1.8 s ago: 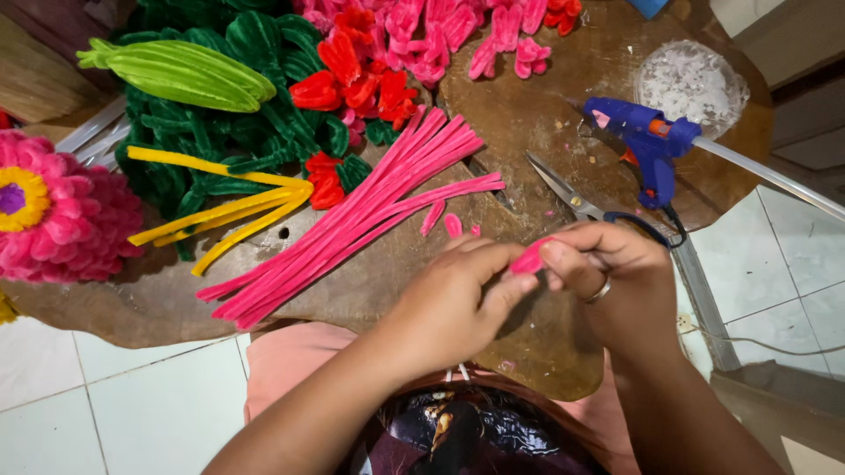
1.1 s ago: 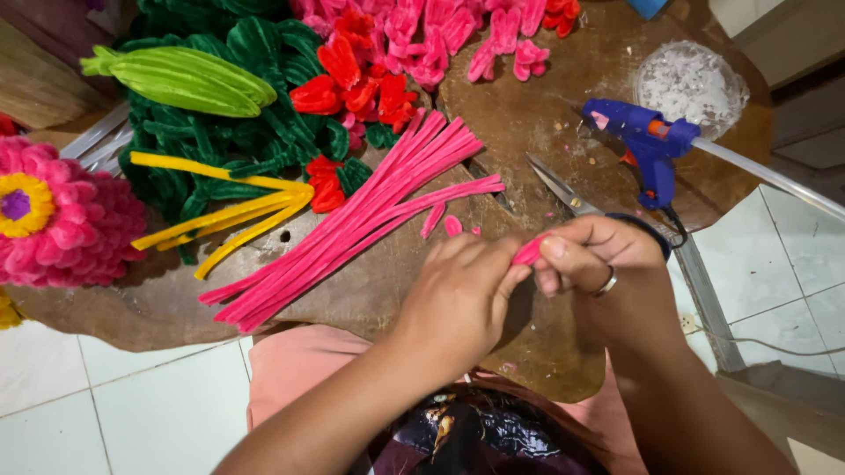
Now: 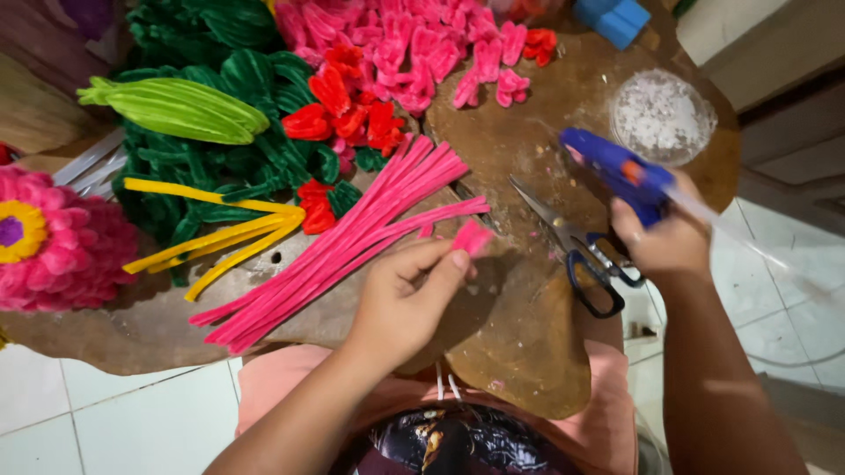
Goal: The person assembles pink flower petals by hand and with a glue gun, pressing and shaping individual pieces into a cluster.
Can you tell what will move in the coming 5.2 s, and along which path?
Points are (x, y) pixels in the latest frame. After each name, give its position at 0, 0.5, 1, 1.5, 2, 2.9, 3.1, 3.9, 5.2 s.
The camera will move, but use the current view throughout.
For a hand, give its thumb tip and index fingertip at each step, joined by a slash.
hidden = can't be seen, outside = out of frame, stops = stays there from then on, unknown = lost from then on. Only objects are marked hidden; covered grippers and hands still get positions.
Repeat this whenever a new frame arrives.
blue hot glue gun: (626, 175) (707, 284) (662, 296) (666, 294) (656, 292) (621, 175) stops
pink pipe-cleaner petal: (470, 240) (483, 232) (482, 236) (484, 240) (480, 241) (476, 236) (483, 241) (528, 293) (535, 273)
left hand: (463, 256)/(471, 277) (478, 257)/(486, 253) (478, 260)/(485, 254) (479, 261)/(487, 254) (467, 258)/(477, 245) (468, 254)/(475, 249) (477, 262)/(485, 255) (519, 310)/(527, 264) (522, 293)/(528, 276)
right hand: (622, 205)/(646, 172) (690, 315)/(715, 257) (655, 330)/(652, 280) (655, 327)/(670, 277) (659, 323)/(660, 273) (609, 215)/(632, 210) (686, 230)/(679, 223) (555, 292)/(546, 281) (549, 268)/(540, 267)

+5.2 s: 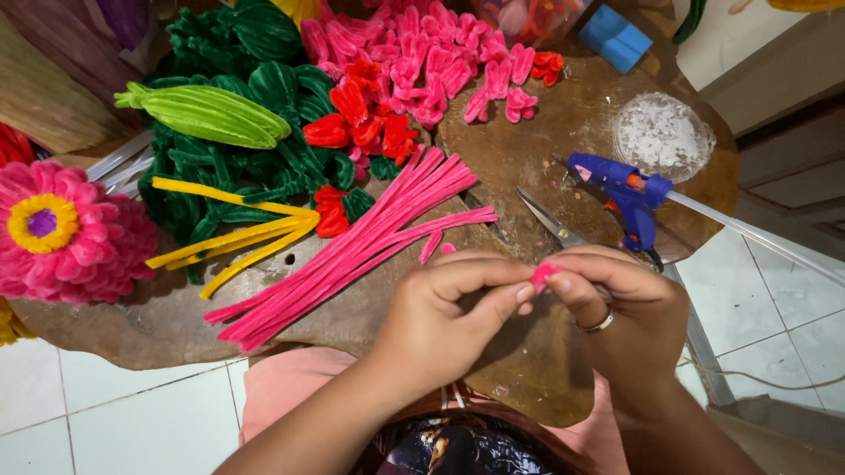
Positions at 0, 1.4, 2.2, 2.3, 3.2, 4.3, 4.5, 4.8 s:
pink pipe-cleaner petal: (543, 274) (547, 274) (541, 262) (539, 261) (533, 240) (502, 263) (494, 253) (495, 258)
left hand: (531, 291)/(537, 276) (524, 285)/(532, 283) (540, 288)/(540, 262) (538, 277)/(536, 268) (540, 254)/(539, 243) (505, 233)/(508, 241) (496, 219)/(499, 228) (499, 225)/(499, 229)
right hand: (556, 270)/(547, 270) (544, 283)/(544, 276) (573, 254)/(565, 248) (566, 262)/(561, 254) (527, 279)/(523, 270) (504, 276)/(498, 271) (506, 288)/(502, 270) (494, 284)/(493, 256)

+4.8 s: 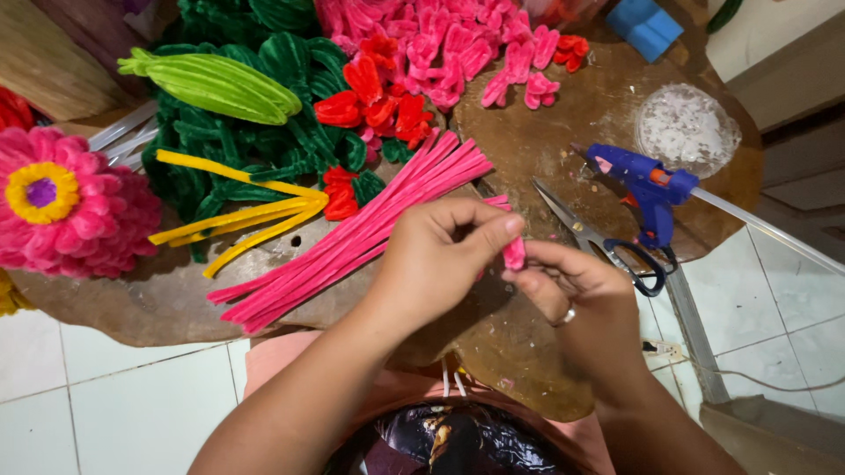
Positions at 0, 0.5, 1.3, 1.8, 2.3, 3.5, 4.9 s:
blue hot glue gun: (650, 182) (650, 182) (650, 182) (645, 185) (735, 262) (651, 332) (654, 163)
pink pipe-cleaner petal: (514, 252) (522, 286) (423, 271) (425, 267) (456, 250) (491, 246) (407, 223)
left hand: (521, 219)/(520, 222) (528, 259)/(530, 262) (425, 280)/(428, 281) (426, 279)/(430, 269) (455, 266)/(465, 263) (488, 262)/(495, 259) (407, 236)/(412, 228)
right hand: (510, 279)/(510, 250) (513, 296)/(514, 304) (451, 360)/(462, 349) (638, 235)/(686, 205) (714, 294)/(705, 244) (628, 352)/(627, 316) (636, 205)/(661, 189)

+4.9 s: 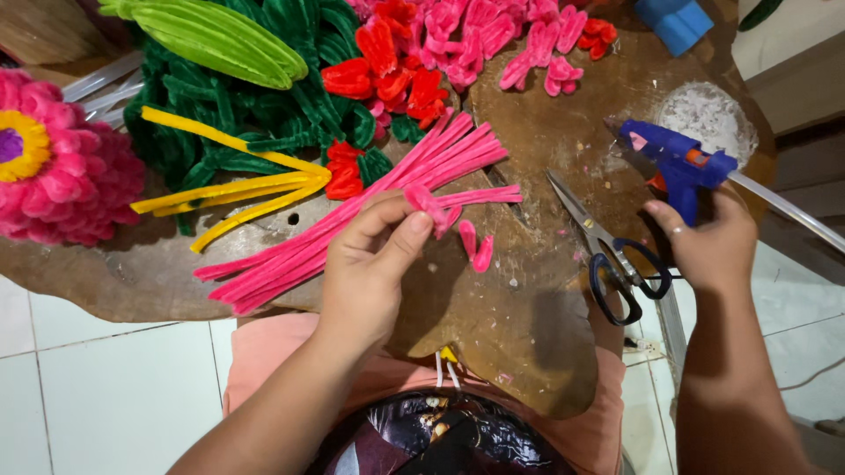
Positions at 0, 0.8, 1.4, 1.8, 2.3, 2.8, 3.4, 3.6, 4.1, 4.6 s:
pink pipe-cleaner petal: (425, 206) (405, 210) (410, 210) (420, 213) (489, 237) (489, 236) (499, 244) (502, 243) (506, 240) (509, 238)
pink pipe-cleaner petal: (483, 253) (483, 253) (483, 253) (489, 251) (542, 242) (550, 250) (524, 248) (523, 245) (525, 239) (530, 238)
left hand: (424, 221)/(429, 212) (404, 221)/(406, 217) (409, 219)/(412, 213) (417, 226)/(421, 222) (490, 246)/(490, 235) (485, 252)/(488, 247) (496, 259)/(500, 259) (499, 257)/(503, 257) (502, 257)/(504, 251) (509, 264)/(514, 253)
right hand: (652, 202)/(678, 187) (536, 249)/(543, 251) (521, 262)/(518, 246) (498, 259)/(497, 251) (550, 243)/(558, 198) (554, 250)/(539, 235) (527, 251)/(525, 227) (526, 249)/(525, 220) (523, 253)/(527, 226) (525, 254)/(531, 227)

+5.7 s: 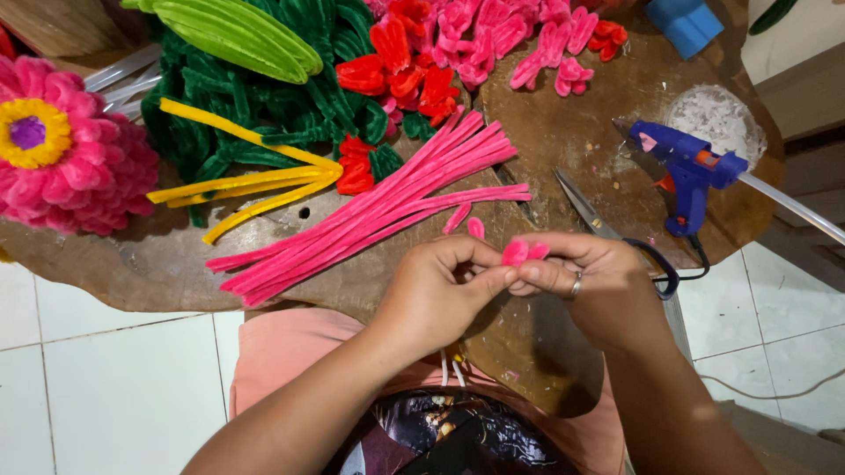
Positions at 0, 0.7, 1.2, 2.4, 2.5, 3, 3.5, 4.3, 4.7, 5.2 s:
pink pipe-cleaner petal: (515, 252) (517, 253) (524, 245) (544, 228) (543, 229) (556, 215) (549, 209) (557, 227) (540, 218) (543, 224)
pink pipe-cleaner petal: (537, 252) (538, 253) (547, 245) (570, 231) (570, 231) (583, 219) (574, 218) (584, 233) (561, 230) (568, 229)
left hand: (516, 274)/(509, 275) (511, 273)/(504, 270) (520, 272)/(510, 261) (541, 255)/(537, 261) (538, 255)/(536, 258) (540, 248)/(540, 239) (540, 238)/(542, 232) (536, 246)/(529, 214) (535, 234)/(531, 212) (539, 244)/(528, 224)
right hand: (525, 272)/(519, 243) (516, 261)/(525, 275) (524, 250)/(532, 260) (557, 227)/(555, 252) (558, 225)/(552, 248) (557, 227)/(548, 240) (559, 236)/(542, 230) (554, 243)/(553, 248) (549, 238)/(537, 233) (555, 243)/(542, 237)

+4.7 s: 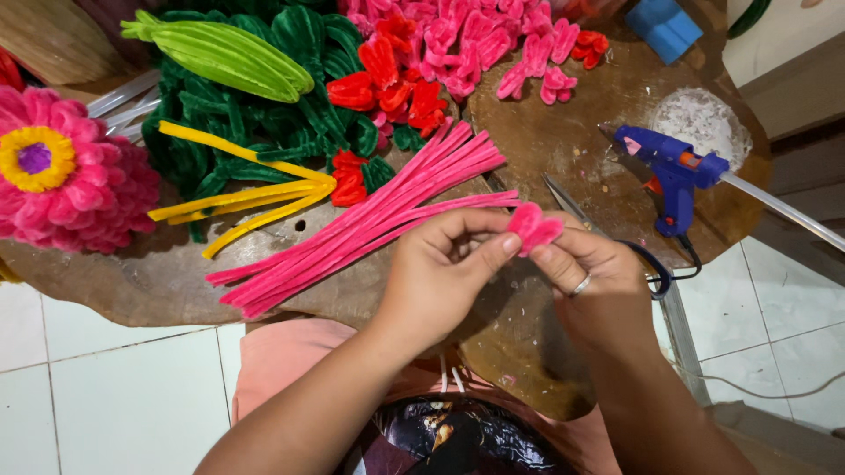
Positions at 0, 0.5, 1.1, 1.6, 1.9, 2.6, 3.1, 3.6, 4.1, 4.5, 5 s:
pink pipe-cleaner petal: (524, 223) (527, 228) (523, 231) (523, 237) (526, 239) (526, 241) (525, 243) (536, 241) (525, 227) (527, 225) (520, 228)
pink pipe-cleaner petal: (545, 234) (551, 232) (547, 232) (546, 236) (546, 235) (548, 245) (550, 251) (560, 244) (550, 230) stops
left hand: (519, 238)/(515, 217) (523, 248)/(513, 229) (524, 245)/(520, 226) (525, 250)/(524, 242) (526, 249)/(523, 239) (527, 252)/(527, 249) (517, 250)/(517, 253) (526, 260)/(525, 251) (516, 247)/(516, 236) (518, 246)/(517, 247) (509, 250)/(508, 245)
right hand: (534, 242)/(523, 237) (539, 246)/(527, 241) (538, 244)/(540, 236) (535, 252)/(543, 244) (533, 251)/(538, 244) (536, 259)/(542, 230) (525, 256)/(533, 249) (532, 243)/(537, 244) (529, 226)/(529, 240) stops

